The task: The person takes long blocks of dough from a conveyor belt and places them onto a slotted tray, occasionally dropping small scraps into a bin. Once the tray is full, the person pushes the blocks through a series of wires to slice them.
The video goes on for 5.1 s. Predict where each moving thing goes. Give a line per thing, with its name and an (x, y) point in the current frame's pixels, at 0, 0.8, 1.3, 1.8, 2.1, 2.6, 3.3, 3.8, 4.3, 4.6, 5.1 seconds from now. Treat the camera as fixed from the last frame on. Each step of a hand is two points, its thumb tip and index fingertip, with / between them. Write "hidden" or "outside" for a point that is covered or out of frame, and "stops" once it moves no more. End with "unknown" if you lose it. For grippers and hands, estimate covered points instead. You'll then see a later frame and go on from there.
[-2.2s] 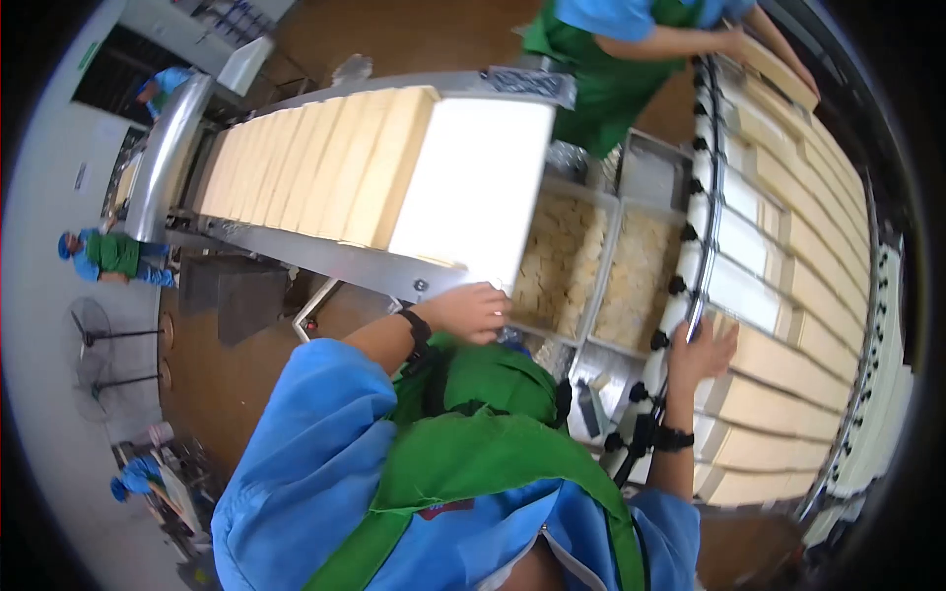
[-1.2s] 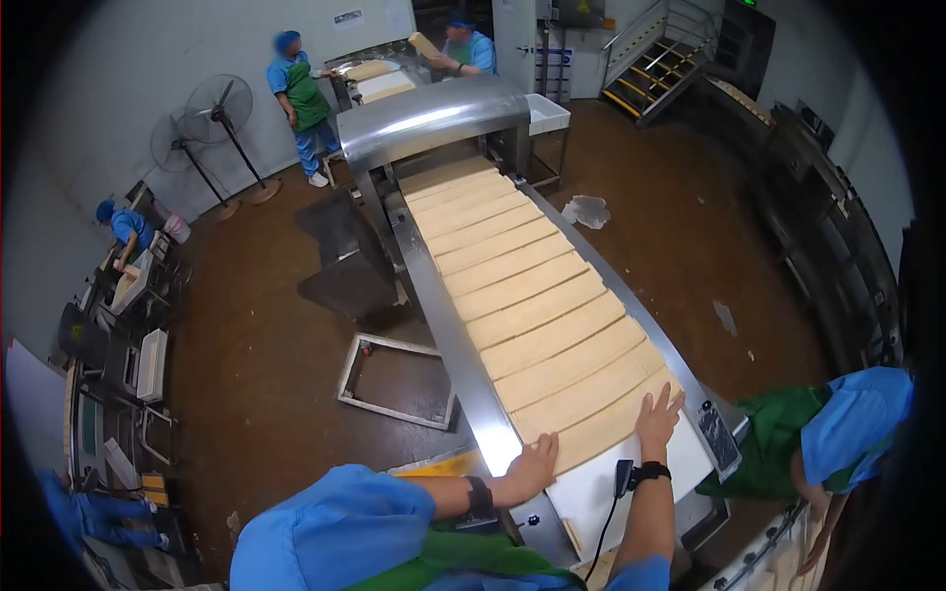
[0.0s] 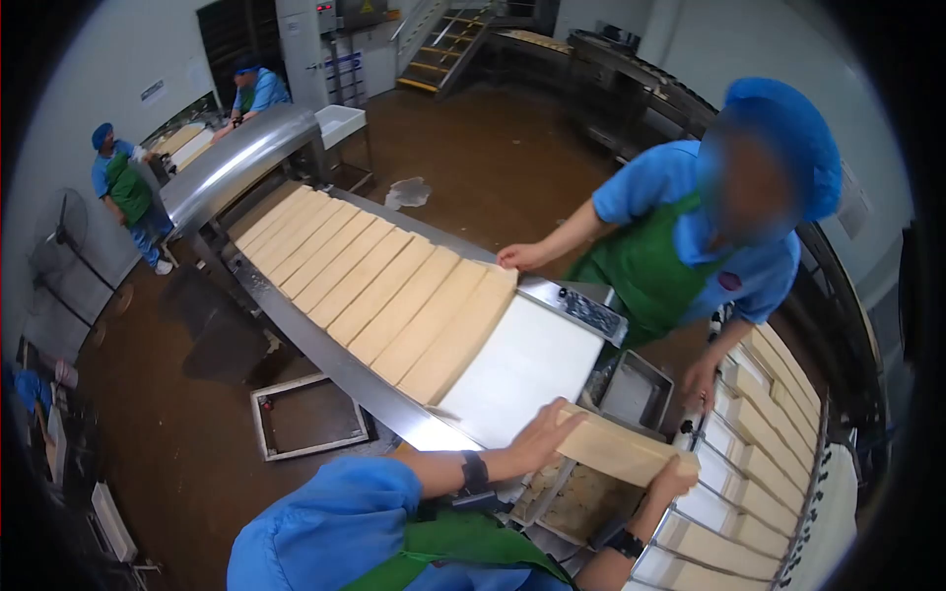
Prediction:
long dough block: (624, 451) (681, 504) (682, 506) (682, 507) (683, 508) (683, 510) (674, 501) (674, 486) (687, 492) (707, 494) (718, 502)
left hand: (560, 449)/(583, 412) (646, 509)/(677, 484) unknown
right hand: (675, 457)/(693, 469) (720, 513)/(722, 519) unknown

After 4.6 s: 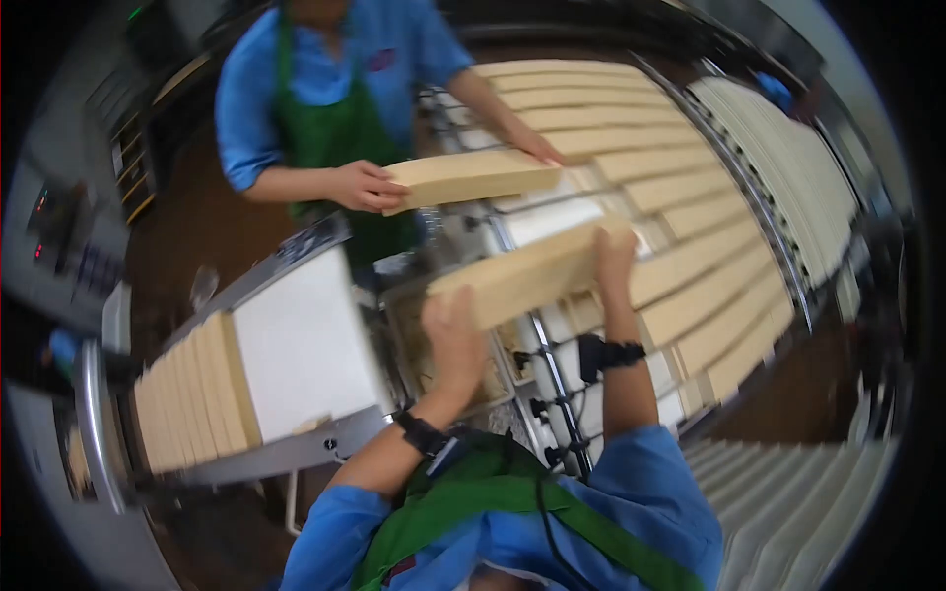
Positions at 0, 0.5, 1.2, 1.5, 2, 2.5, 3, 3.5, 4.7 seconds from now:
long dough block: (529, 276) (576, 260) (604, 249) (599, 254) (565, 274) (565, 274) hidden hidden hidden
left hand: (476, 332)/(467, 291) (509, 294)/(507, 244) (551, 273)/(563, 241) (471, 301)/(454, 262) (272, 420)/(244, 425) (256, 436)/(234, 441) (307, 496)/(304, 493) (298, 478)/(295, 477) (257, 427)/(233, 424)
right hand: (597, 230)/(623, 226) (623, 232)/(632, 242) (621, 223)/(645, 211) (550, 273)/(568, 244) (359, 335)/(364, 332) (319, 373)/(323, 343) (373, 391)/(370, 373) (369, 384)/(372, 380) (216, 336)/(221, 309)

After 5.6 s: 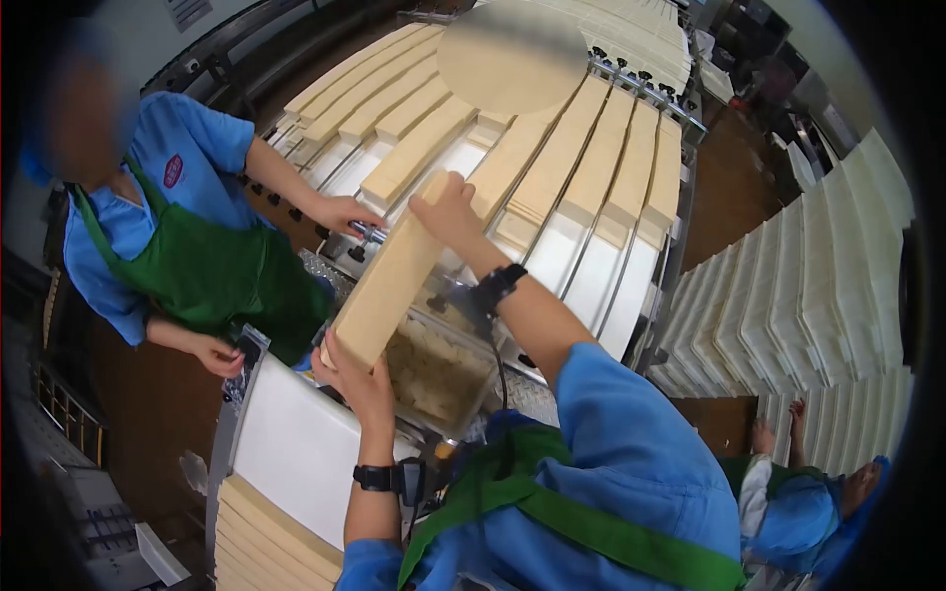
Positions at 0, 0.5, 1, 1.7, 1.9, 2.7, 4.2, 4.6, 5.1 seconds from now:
long dough block: (392, 272) (423, 196) (443, 172) (466, 171) (466, 171) (466, 171) (466, 171) (466, 171) hidden
long dough block: (281, 529) (281, 529) (281, 529) (281, 529) (281, 529) (285, 504) (635, 358) (652, 316) (651, 288)
left hand: (373, 358)/(329, 331) (381, 262)/(356, 230) (401, 241)/(380, 215) (355, 425)/(343, 420) (348, 469)/(338, 467) (341, 544)/(318, 558) (588, 451)/(607, 414) (609, 405)/(626, 370) (607, 356)/(630, 316)
right hand: (416, 202)/(453, 176) (456, 141)/(466, 147) (468, 139)/(482, 127) (439, 262)/(431, 259) (414, 346)/(408, 344) (270, 485)/(251, 460) (635, 277)/(648, 268) (645, 235)/(651, 232) (640, 233)/(655, 216)

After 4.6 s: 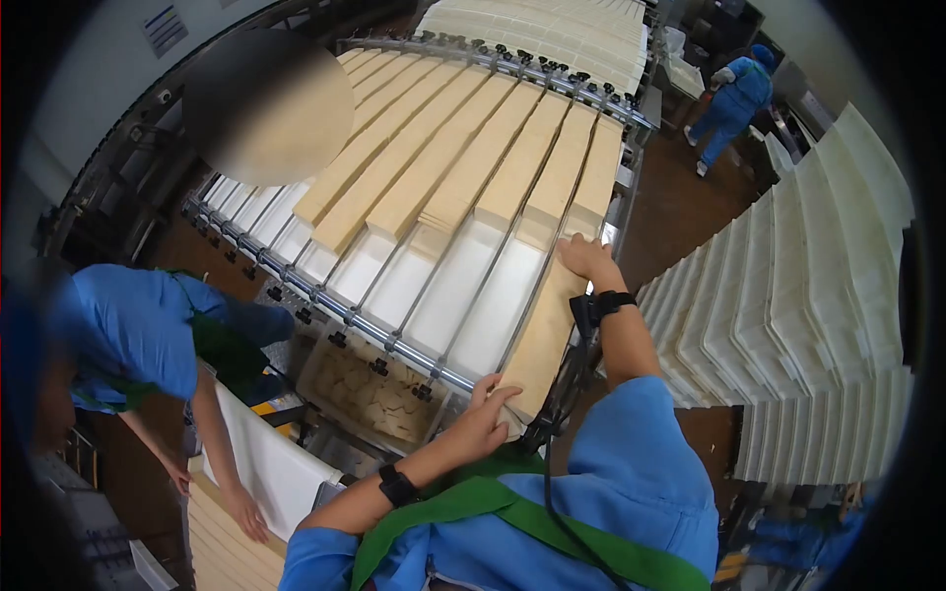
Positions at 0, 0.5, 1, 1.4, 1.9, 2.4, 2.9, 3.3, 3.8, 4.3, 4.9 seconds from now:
long dough block: (545, 332) (546, 302) (512, 343) stops
long dough block: (240, 538) (240, 538) (240, 538) (240, 538) (238, 529) (244, 528) (251, 471) (410, 430) (477, 358) (480, 348) (416, 419)
left hand: (505, 426)/(520, 389) (514, 373)/(536, 332) (337, 417)/(309, 391) (263, 555)/(256, 557) (280, 558)/(271, 571) (279, 555)/(264, 562) (276, 515)/(242, 507) (387, 501)/(369, 465) (450, 444)/(454, 412) (444, 405)/(455, 370) (286, 516)/(267, 509)
right hand: (564, 243)/(577, 239) (558, 241)/(579, 221) (414, 305)/(412, 294) (265, 492)/(266, 487) (213, 519)/(197, 502) (206, 494)/(194, 465) (253, 414)/(270, 378) (473, 320)/(507, 305) (523, 255)/(540, 248) (506, 267)/(537, 238) (305, 412)/(302, 404)

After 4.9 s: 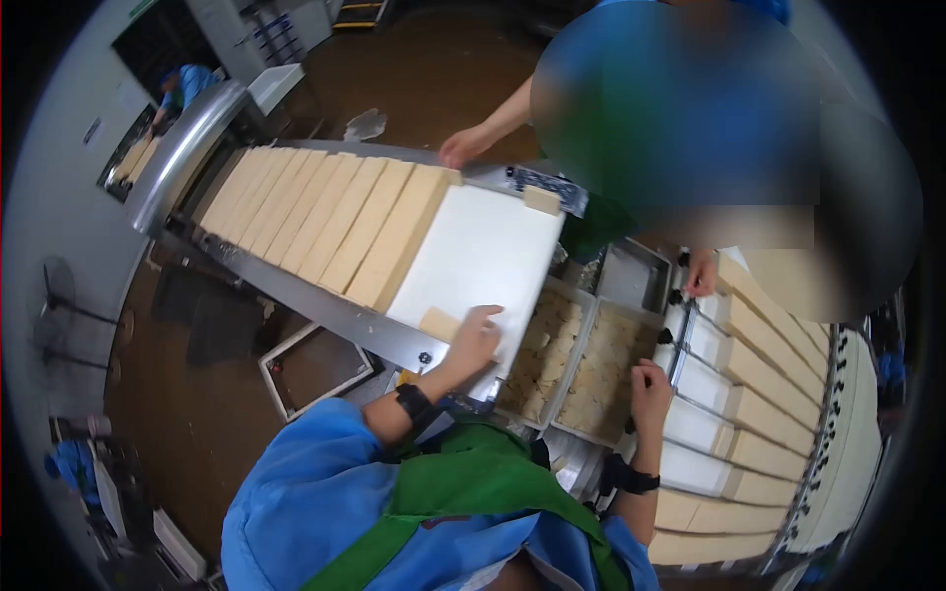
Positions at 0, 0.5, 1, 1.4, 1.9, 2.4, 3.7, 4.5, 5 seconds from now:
long dough block: (367, 226) (367, 226) (379, 237) (390, 236) (472, 265) (626, 404) (714, 483) (714, 483) hidden
long dough block: hidden hidden (336, 218) (336, 218) (336, 218) (336, 218) (336, 218) (336, 218) (357, 226)
left hand: (494, 333)/(497, 309) (349, 309)/(334, 297) (355, 284)/(332, 270) (365, 290)/(340, 276) (422, 312)/(405, 276) (573, 400)/(605, 357) (510, 334)/(514, 307) (338, 272)/(305, 251) (340, 276)/(314, 246)
right hand: (635, 373)/(640, 368) (424, 321)/(429, 323) (363, 225)/(372, 205) (386, 187)/(408, 166) (501, 225)/(545, 220) (699, 419)/(709, 446) (639, 396)/(648, 378) (385, 211)/(407, 186) (365, 186)/(399, 158)

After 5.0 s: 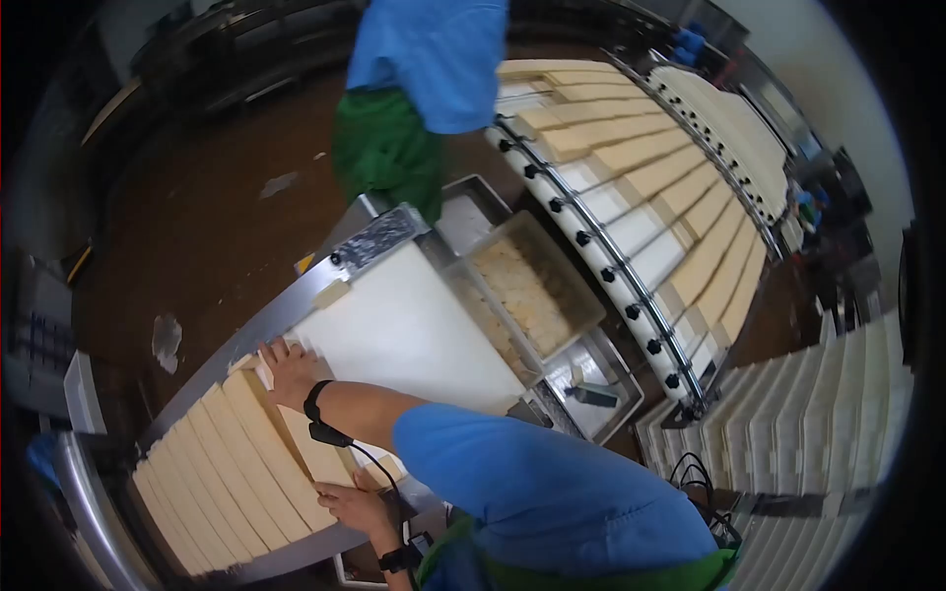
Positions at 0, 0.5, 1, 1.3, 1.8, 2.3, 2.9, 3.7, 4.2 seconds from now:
long dough block: (312, 428) (460, 334) (650, 274) (659, 263) (673, 254) (679, 252) stops
long dough block: (276, 451) (276, 451) (276, 451) (276, 451) (276, 451) (276, 451) (276, 451) (316, 419) (351, 406)
left hand: (358, 476)/(313, 484) (444, 410)/(395, 392) (645, 316)/(637, 272) (655, 299)/(646, 263) (660, 292)/(651, 261) (660, 289)/(657, 259) (536, 344)/(514, 325) (371, 482)/(326, 500) (386, 477)/(336, 477)
right hand: (279, 395)/(272, 341) (467, 284)/(501, 253) (673, 237)/(678, 246) (677, 228)/(681, 233) (688, 231)/(690, 233) (685, 229)/(699, 222) (622, 279)/(627, 245) (280, 398)/(268, 365) (309, 356)/(319, 317)

